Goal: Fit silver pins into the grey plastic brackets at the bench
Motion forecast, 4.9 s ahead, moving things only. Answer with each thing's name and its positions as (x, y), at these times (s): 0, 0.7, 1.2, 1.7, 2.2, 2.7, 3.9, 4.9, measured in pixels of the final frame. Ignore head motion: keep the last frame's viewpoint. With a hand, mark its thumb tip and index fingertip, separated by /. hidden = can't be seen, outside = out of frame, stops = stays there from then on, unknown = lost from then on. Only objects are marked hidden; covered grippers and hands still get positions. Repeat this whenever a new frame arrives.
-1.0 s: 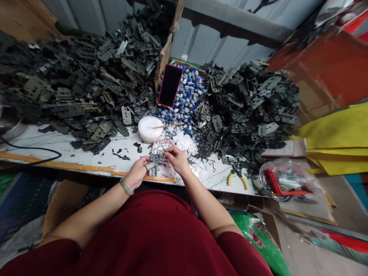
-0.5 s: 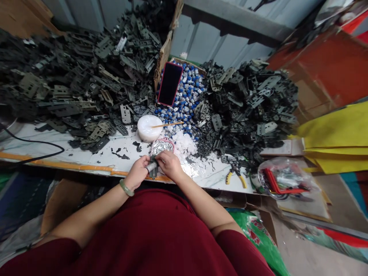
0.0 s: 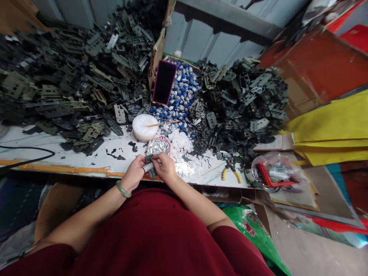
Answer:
grey plastic bracket: (151, 166) (159, 169) (157, 170) (157, 172) (158, 173) (160, 174) stops
left hand: (155, 165)/(147, 163) (164, 170)/(160, 163) (163, 170)/(158, 164) (161, 172)/(157, 166) (164, 173)/(159, 168) (166, 173)/(162, 168) (163, 176)/(159, 170) (164, 175)/(162, 169)
right hand: (152, 158)/(152, 158) (182, 161)/(179, 161) (165, 163)/(164, 165) (163, 166)/(162, 168) (163, 169)/(163, 169) (198, 164)/(197, 163) (162, 168)/(163, 169) (209, 158)/(206, 155)

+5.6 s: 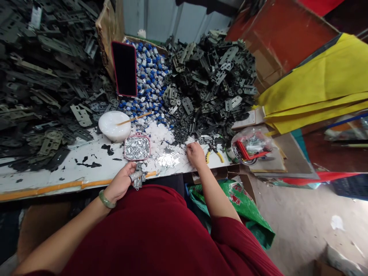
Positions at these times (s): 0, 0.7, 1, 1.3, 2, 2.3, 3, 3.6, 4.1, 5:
grey plastic bracket: (139, 175) (138, 175) (138, 175) (138, 175) (137, 175) (136, 177) (130, 164) (119, 166) (112, 161) (122, 173)
thin wooden stick: (135, 119) (135, 119) (135, 119) (135, 119) (135, 119) (135, 119) (135, 119) (135, 119) (127, 110) (134, 121)
small blue and white component: hidden hidden hidden hidden hidden hidden hidden (126, 165) (118, 159) (128, 173)
left hand: (145, 172)/(142, 166) (143, 173)/(139, 169) (143, 174)/(140, 168) (144, 174)/(140, 168) (143, 174)/(141, 168) (142, 175)/(139, 167) (132, 160)/(124, 158) (122, 161)/(118, 158) (115, 157)/(109, 154) (125, 166)/(125, 162)
right hand: (189, 148)/(185, 148) (189, 149)/(185, 148) (188, 148)/(186, 150) (185, 150)/(183, 149) (141, 168)/(142, 173) (145, 151)/(144, 152) (136, 155)/(134, 157) (143, 119)/(144, 118) (139, 99)/(138, 103) (143, 113)/(144, 118)

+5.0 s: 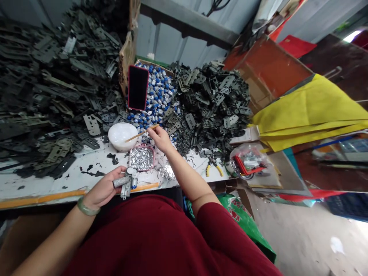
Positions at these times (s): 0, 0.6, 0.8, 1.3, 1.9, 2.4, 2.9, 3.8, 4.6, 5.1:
grey plastic bracket: (128, 184) (127, 186) (127, 184) (135, 181) (136, 179) (137, 183) (139, 187) (133, 181) (131, 192) (132, 192)
grey plastic cover plate: hidden hidden hidden (146, 180) (138, 176) (139, 181) (140, 183) (134, 180) (131, 192) (132, 192)
left hand: (131, 177)/(130, 173) (133, 179)/(134, 173) (133, 177)/(134, 172) (143, 177)/(141, 170) (145, 185)/(139, 171) (144, 187)/(144, 175) (143, 188)/(145, 176) (135, 177)/(135, 175) (135, 182)/(134, 184) (136, 182)/(136, 184)
right hand: (151, 127)/(151, 131) (177, 128)/(173, 126) (176, 130)/(174, 130) (149, 171)/(150, 165) (140, 174)/(142, 171) (141, 181)/(147, 180) (144, 185)/(143, 180) (137, 179)/(141, 187) (135, 193)/(133, 188) (138, 193)/(135, 188)

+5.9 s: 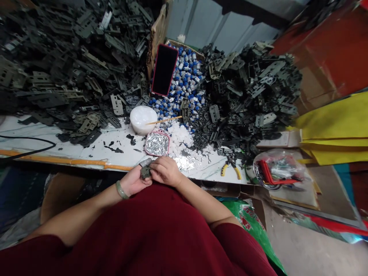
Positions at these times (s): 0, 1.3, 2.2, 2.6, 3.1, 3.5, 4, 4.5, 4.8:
grey plastic bracket: (146, 171) (148, 167) (145, 166) (148, 169) (156, 170) (156, 167) (153, 170) (154, 172) (158, 175)
grey plastic cover plate: (146, 171) (149, 166) (145, 166) (148, 169) (156, 170) (156, 167) (153, 170) (154, 172) (159, 175)
left hand: (149, 167)/(147, 167) (150, 174)/(146, 157) (148, 160)/(146, 163) (154, 164)/(152, 165) (165, 166)/(163, 162) (160, 171)/(158, 164) (159, 165)/(161, 164) (161, 167)/(160, 169) (159, 175)/(161, 172)
right hand: (151, 172)/(150, 168) (148, 177)/(156, 173) (200, 153)/(199, 154) (192, 151)/(190, 150) (166, 162)/(163, 161) (161, 161)/(160, 162) (180, 153)/(179, 152) (191, 152)/(189, 152) (174, 155)/(172, 155)

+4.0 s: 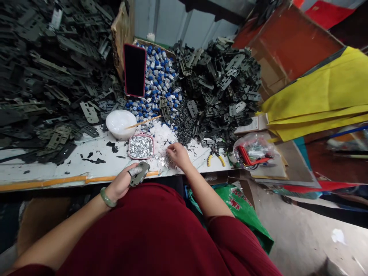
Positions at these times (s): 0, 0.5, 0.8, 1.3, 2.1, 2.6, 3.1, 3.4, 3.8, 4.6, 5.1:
grey plastic bracket: (139, 174) (140, 176) (145, 178) (141, 180) (135, 178) (132, 184) (133, 182) (134, 185) (130, 175) (133, 168) (133, 166)
grey plastic cover plate: (139, 174) (140, 176) (146, 177) (141, 180) (136, 177) (133, 183) (134, 181) (134, 184) (130, 175) (133, 168) (133, 166)
left hand: (144, 167)/(146, 166) (145, 169)/(145, 171) (146, 178)/(147, 174) (144, 182)/(142, 178) (137, 181)/(137, 177) (133, 182)/(133, 180) (135, 182)/(136, 177) (136, 184)/(135, 182) (136, 172)/(135, 171) (134, 173)/(132, 168) (133, 169)/(131, 166)
right hand: (165, 151)/(164, 150) (176, 148)/(175, 148) (158, 154)/(157, 154) (146, 172)/(148, 173) (136, 190)/(139, 176) (133, 176)/(141, 176) (135, 186)/(141, 176) (134, 196)/(140, 178) (133, 173)/(136, 165) (137, 164)/(135, 165) (139, 162)/(136, 162)

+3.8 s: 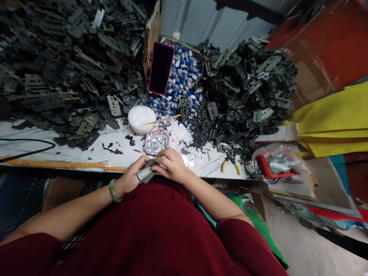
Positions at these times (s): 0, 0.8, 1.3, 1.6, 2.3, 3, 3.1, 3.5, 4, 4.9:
grey plastic bracket: (147, 170) (149, 164) (149, 161) (150, 162) (149, 178) (140, 169) (133, 163) (121, 162) (120, 161) hidden
grey plastic cover plate: (147, 170) (149, 164) (149, 161) (150, 162) (149, 178) (140, 169) (133, 163) (121, 162) (120, 161) hidden
left hand: (153, 168)/(151, 166) (150, 168)/(148, 163) (149, 164)/(148, 161) (146, 166)/(149, 161) (149, 180)/(152, 175) (142, 164)/(143, 164) (134, 154)/(138, 157) (125, 158)/(123, 160) (125, 155)/(125, 156) (86, 162)/(85, 158)
right hand: (151, 169)/(153, 161) (154, 161)/(152, 160) (155, 159)/(153, 158) (155, 160)/(153, 161) (153, 188)/(157, 168) (148, 174)/(149, 166) (149, 167)/(150, 161) (153, 163)/(156, 163) (126, 178)/(125, 162) (159, 148)/(159, 145)

